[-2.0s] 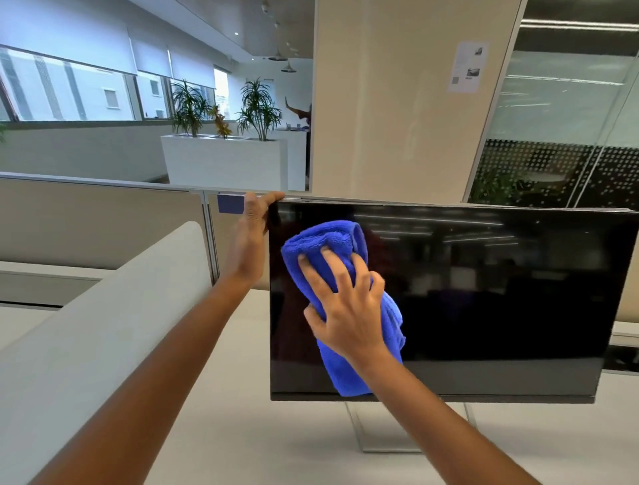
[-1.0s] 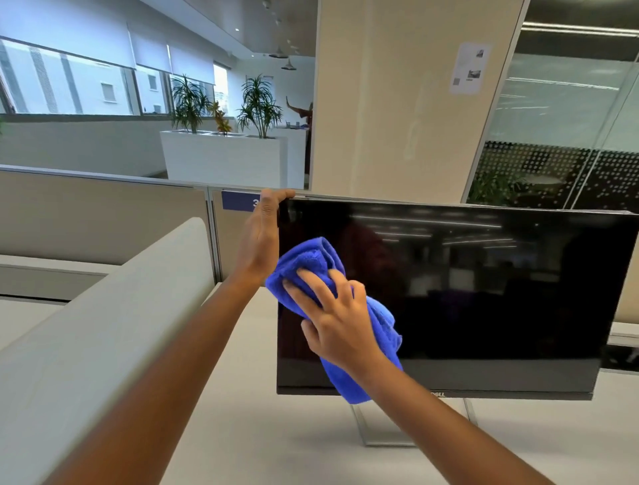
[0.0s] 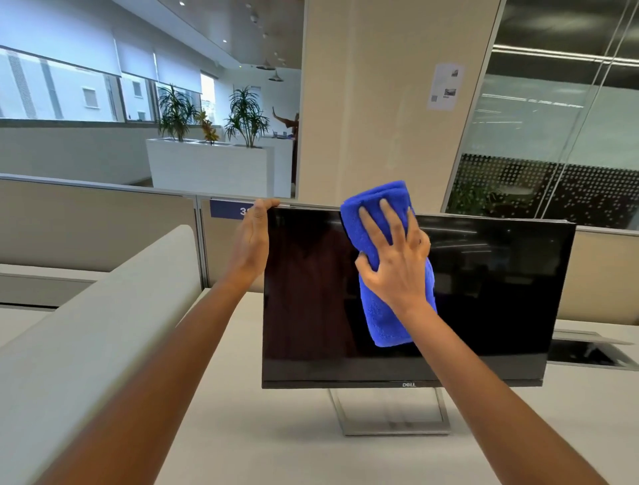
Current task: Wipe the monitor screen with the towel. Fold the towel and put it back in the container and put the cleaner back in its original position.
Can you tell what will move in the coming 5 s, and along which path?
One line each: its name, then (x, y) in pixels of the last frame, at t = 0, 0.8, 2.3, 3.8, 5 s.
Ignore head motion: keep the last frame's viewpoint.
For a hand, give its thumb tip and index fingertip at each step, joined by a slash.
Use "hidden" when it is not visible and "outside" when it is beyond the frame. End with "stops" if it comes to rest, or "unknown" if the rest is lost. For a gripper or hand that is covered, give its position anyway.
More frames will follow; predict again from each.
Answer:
blue microfiber towel: (389, 262) (364, 414) outside outside (546, 483)
left hand: (258, 203)/(280, 201) (281, 232)/(270, 206) (562, 444)/(584, 456) (513, 457)/(505, 452) (542, 450)/(517, 413)
right hand: (362, 252)/(365, 211) (359, 434)/(336, 393) outside outside (577, 457)/(548, 474)

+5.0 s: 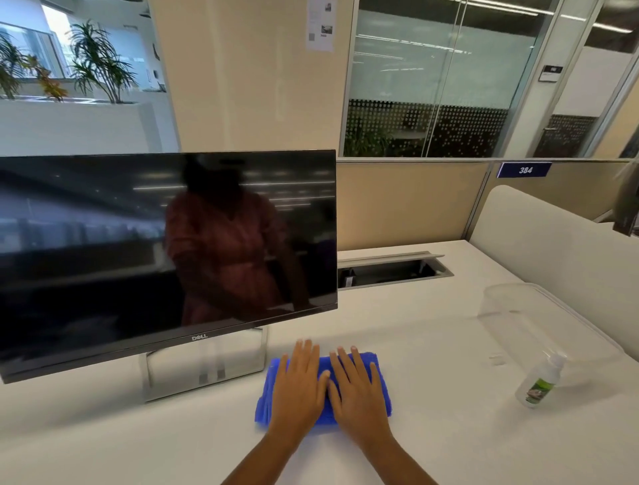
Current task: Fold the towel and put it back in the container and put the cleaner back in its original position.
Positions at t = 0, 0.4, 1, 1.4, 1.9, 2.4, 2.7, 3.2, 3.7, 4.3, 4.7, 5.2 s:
blue microfiber towel: (324, 390) (320, 393) (336, 397) (413, 425) (537, 418) (581, 367) (584, 324) (567, 304) (557, 322) (547, 333) (537, 334) (549, 331)
left hand: (324, 364)/(313, 337) (332, 395)/(316, 385) (345, 392)/(342, 367) (439, 425)/(421, 382) (510, 345)/(498, 349) (538, 308)/(551, 316) (535, 274)/(551, 283) (535, 285)/(513, 274) (527, 297)/(541, 297) (536, 346)/(514, 298) (524, 347)/(508, 304) (531, 315)/(511, 303)
right hand: (340, 363)/(336, 381) (336, 386)/(343, 357) (378, 397)/(375, 394) (427, 394)/(410, 386) (547, 372)/(523, 368) (590, 329)/(566, 323) (592, 304)/(577, 297) (572, 284)/(563, 284) (554, 320)/(543, 293) (556, 361)/(522, 312) (553, 363)/(512, 323) (552, 348)/(521, 312)

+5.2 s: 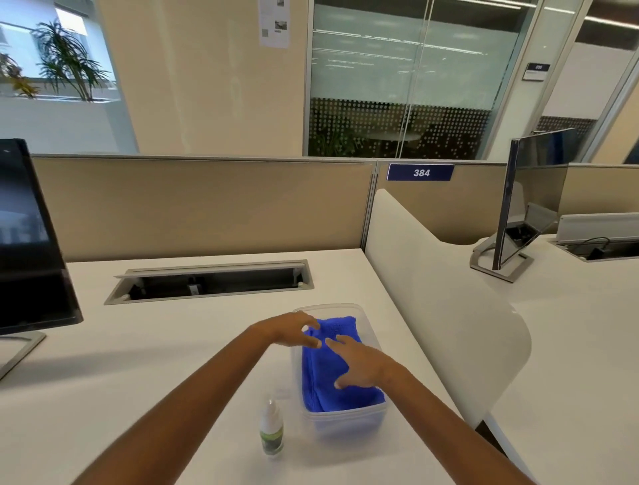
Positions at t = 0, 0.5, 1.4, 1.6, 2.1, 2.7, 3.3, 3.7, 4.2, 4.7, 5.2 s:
small white spray bottle with green label: (272, 429) (272, 429) (238, 402) (217, 385) (208, 382) (212, 374) (212, 384) (212, 383) (223, 388) (260, 339) (312, 289)
small clear bottle cap: (283, 393) hidden hidden hidden (266, 400) (259, 354) (240, 372) (246, 374) (253, 382) (284, 320) (328, 270)
left hand: (322, 342)/(320, 325) (266, 349)/(271, 334) (255, 416)/(254, 399) (233, 395)/(228, 390) (222, 397)/(215, 392) (220, 385)/(217, 375) (225, 397)/(219, 382) (224, 391)/(225, 379) (231, 388)/(233, 375) (274, 342)/(264, 333) (330, 346)/(306, 305)
right hand: (333, 384)/(324, 336) (278, 349)/(282, 337) (239, 375)/(244, 372) (253, 372)/(254, 363) (265, 396)/(260, 384) (251, 356)/(251, 342) (233, 381)/(225, 353) (243, 399)/(251, 379) (241, 378)/(255, 392) (263, 323)/(268, 317) (314, 275)/(323, 266)

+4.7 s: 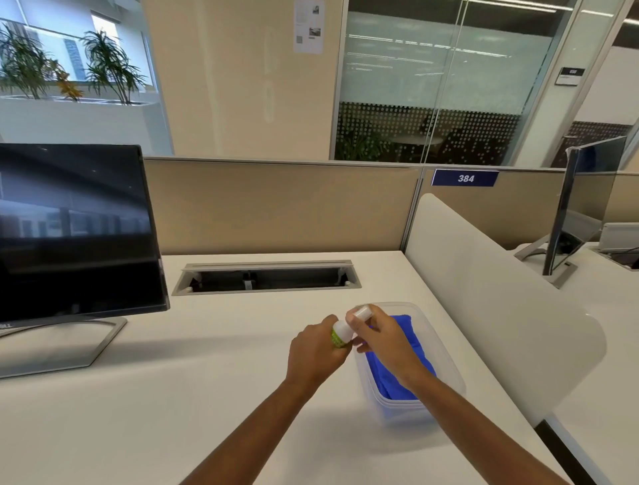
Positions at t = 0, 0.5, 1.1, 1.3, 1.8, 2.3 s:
small white spray bottle with green label: (345, 330) (392, 287) (373, 306) (372, 312) (366, 322) (364, 320)
small clear bottle cap: (362, 314) (403, 269) (382, 288) (378, 293) (368, 302) (363, 300)
left hand: (353, 334)/(340, 326) (400, 340)/(374, 301) (419, 371)/(380, 347) (421, 371)/(384, 348) (425, 371)/(393, 346) (415, 353)/(394, 334)
right hand: (346, 316)/(347, 311) (391, 274)/(398, 266) (374, 291)/(379, 282) (372, 296)/(375, 287) (365, 309)/(363, 303) (366, 313)/(366, 294)

